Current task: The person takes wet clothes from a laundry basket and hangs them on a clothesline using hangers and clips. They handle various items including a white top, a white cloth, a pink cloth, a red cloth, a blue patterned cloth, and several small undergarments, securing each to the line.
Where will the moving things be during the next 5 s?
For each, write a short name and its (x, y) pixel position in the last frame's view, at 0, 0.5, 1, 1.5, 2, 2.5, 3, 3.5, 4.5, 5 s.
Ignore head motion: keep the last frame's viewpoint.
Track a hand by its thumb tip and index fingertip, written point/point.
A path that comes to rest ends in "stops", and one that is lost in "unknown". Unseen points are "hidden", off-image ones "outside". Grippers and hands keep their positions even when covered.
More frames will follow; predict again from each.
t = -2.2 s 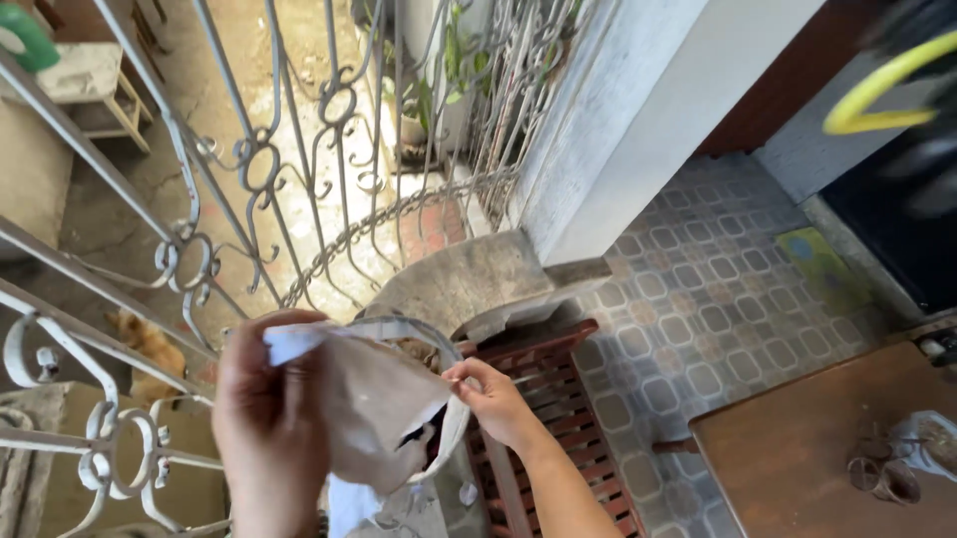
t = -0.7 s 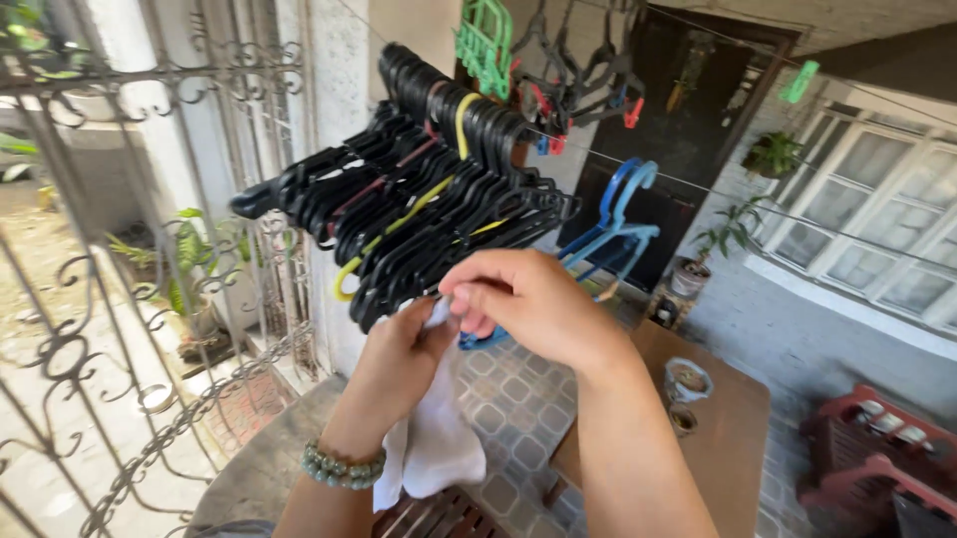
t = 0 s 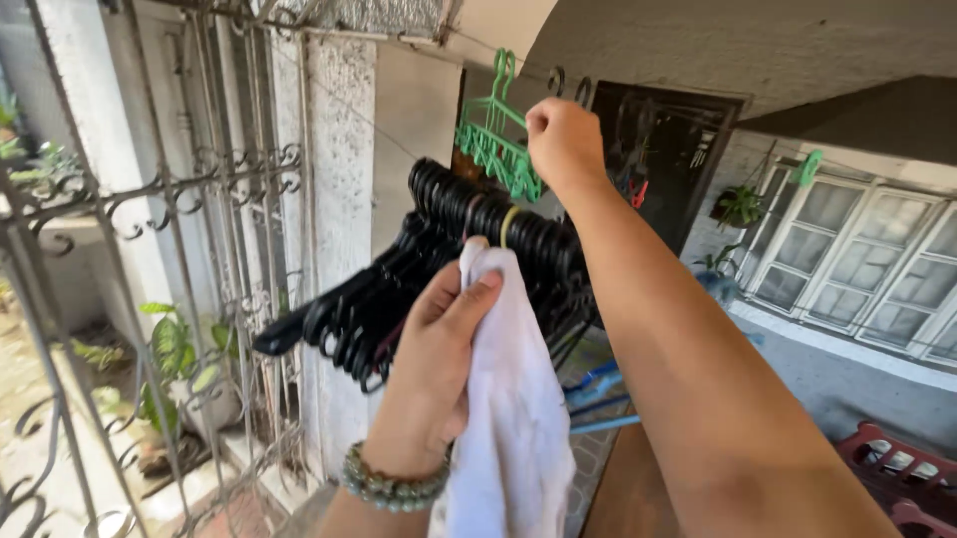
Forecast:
white socks: (508, 403) (474, 378) (474, 369) (480, 377) (478, 375) (630, 465) outside outside outside outside
green clip hanger: (498, 142) (484, 124) (473, 141) (469, 129) (468, 128) (610, 129) outside outside outside outside
left hand: (488, 283)/(501, 256) (448, 260)/(469, 252) (446, 256)/(473, 241) (458, 258)/(476, 244) (464, 284)/(483, 271) (645, 361)/(663, 339) outside outside outside outside
right hand: (540, 127)/(532, 126) (546, 127)/(548, 125) (540, 151)/(542, 153) (511, 150)/(517, 154) (517, 161)/(538, 165) (688, 162)/(700, 163) outside outside outside unknown

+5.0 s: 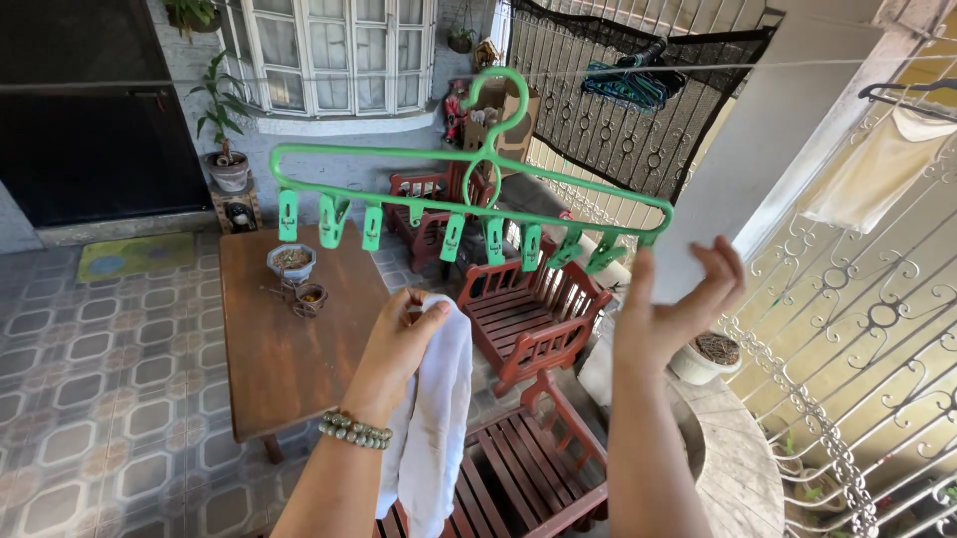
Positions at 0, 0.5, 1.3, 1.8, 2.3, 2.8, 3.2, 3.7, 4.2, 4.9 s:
white socks: (434, 411) (443, 400) (456, 393) (416, 395) (415, 354) stops
green clip hanger: (478, 191) (464, 186) (465, 215) (464, 178) stops
light pink bra: hidden hidden hidden hidden outside outside outside outside outside (254, 391)
left hand: (444, 304)/(437, 308) (451, 293)/(453, 295) (457, 285)/(457, 287) (367, 359)/(362, 331) outside outside outside outside outside (157, 344)/(132, 305)
right hand: (650, 237)/(697, 237) (465, 232)/(483, 201) (467, 266)/(467, 256) (411, 272)/(422, 265) outside outside outside outside outside (324, 380)/(302, 353)

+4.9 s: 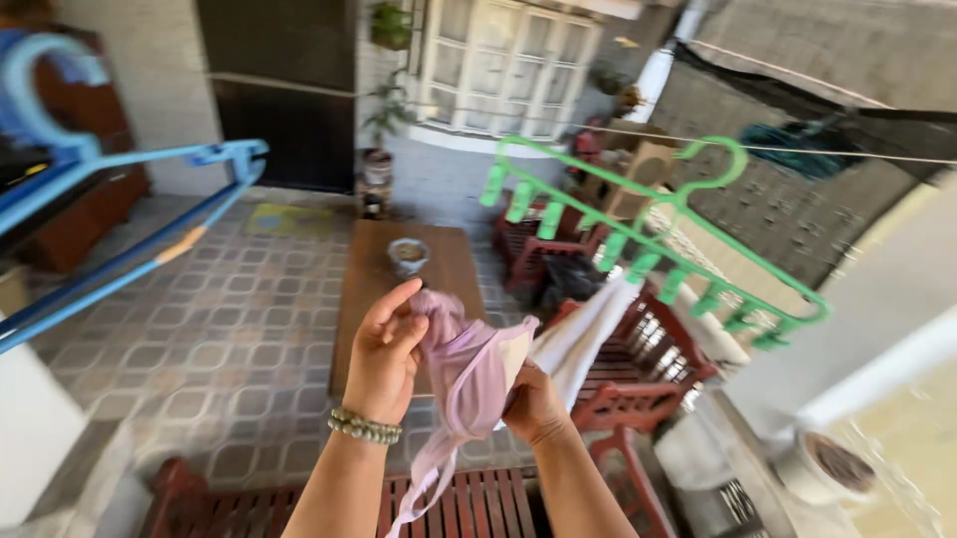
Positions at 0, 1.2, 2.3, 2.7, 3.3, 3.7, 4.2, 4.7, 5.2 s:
green clip hanger: (655, 224) (655, 224) (674, 271) (676, 271) (671, 272) (663, 284) stops
light pink bra: (471, 374) (527, 429) (565, 394) (584, 401) (563, 389) (646, 371) stops
left hand: (427, 316)/(414, 282) (557, 369)/(549, 333) (605, 315)/(587, 331) (588, 314)/(585, 323) (581, 316)/(576, 308) (474, 360)/(472, 350) outside outside outside
right hand: (503, 381)/(487, 353) (540, 319)/(545, 315) (643, 300)/(637, 270) (625, 292)/(621, 271) (615, 301)/(625, 276) (506, 325)/(514, 320) outside outside outside

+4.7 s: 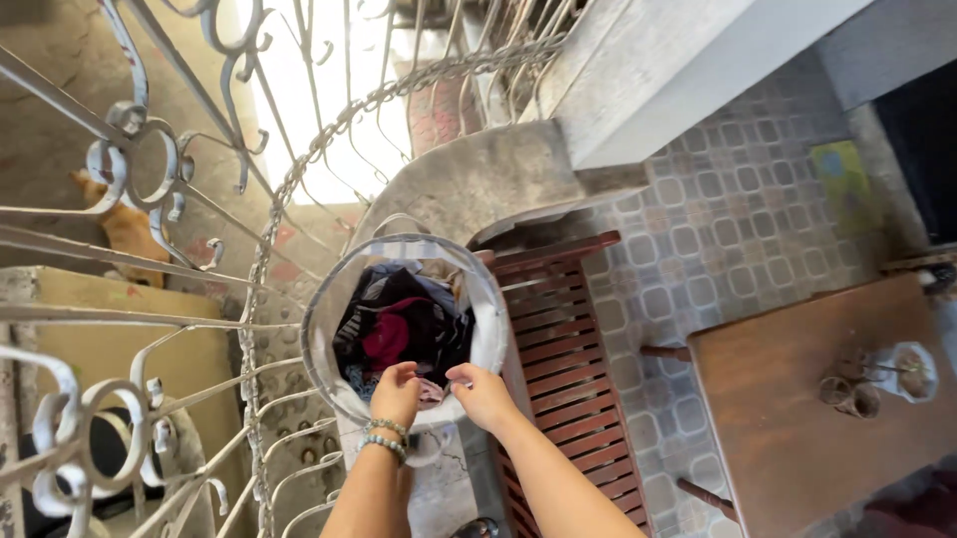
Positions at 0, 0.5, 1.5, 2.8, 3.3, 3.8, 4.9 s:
red bra with dark straps: (389, 335) (395, 324) (555, 333) outside outside outside outside
left hand: (415, 383)/(415, 370) (394, 347)/(381, 330) (522, 295)/(522, 304) outside outside outside outside
right hand: (454, 388)/(447, 376) (424, 316)/(419, 288) (586, 361)/(584, 338) outside outside outside outside

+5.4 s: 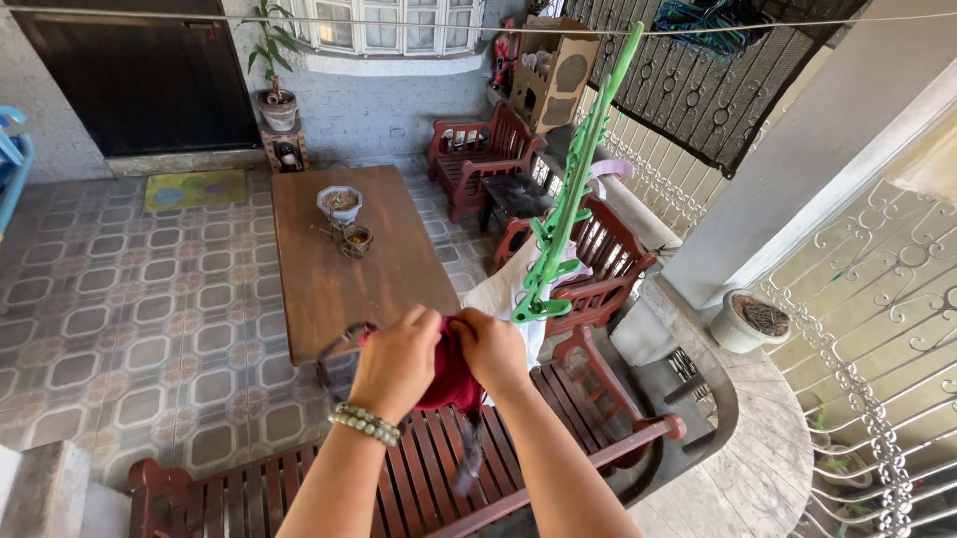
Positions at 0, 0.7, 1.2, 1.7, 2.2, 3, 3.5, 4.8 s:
green clip hanger: (573, 194) (573, 194) (573, 194) (573, 194) (582, 153) (586, 168) (576, 173) (549, 146)
red bra with dark straps: (446, 377) (447, 385) (473, 368) (484, 348) (535, 324) (557, 305) (562, 295) (523, 311)
left hand: (432, 331)/(429, 331) (448, 342)/(446, 327) (463, 328)/(489, 314) (486, 278)/(497, 276) (529, 268)/(510, 251) (553, 258)/(543, 226) (570, 263)/(565, 218) (311, 448)/(315, 424)
right hand: (454, 327)/(453, 325) (452, 330)/(455, 320) (498, 316)/(484, 291) (569, 247)/(611, 242) (611, 196)/(606, 207) (613, 213)/(610, 220) (608, 214)/(605, 223) (307, 433)/(315, 445)

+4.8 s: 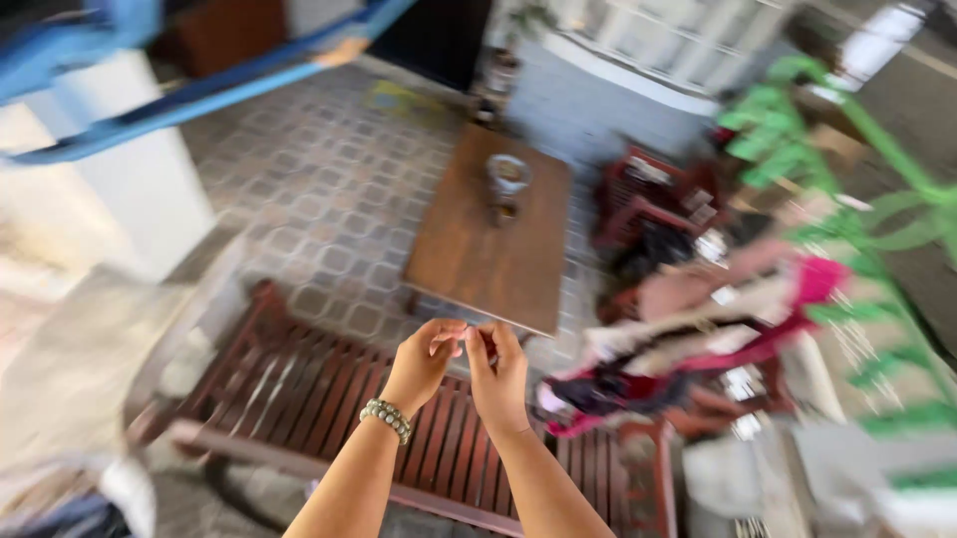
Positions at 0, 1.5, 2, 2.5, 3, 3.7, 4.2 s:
blue patterned underwear: hidden outside outside outside (247, 339) (473, 303) (405, 344)
left hand: (452, 343)/(463, 328) outside outside outside (84, 364)/(104, 354) (383, 256)/(389, 254) (461, 294)/(463, 286)
right hand: (471, 330)/(469, 343) outside outside outside (358, 268)/(355, 269) (451, 273)/(458, 257) (470, 298)/(473, 289)

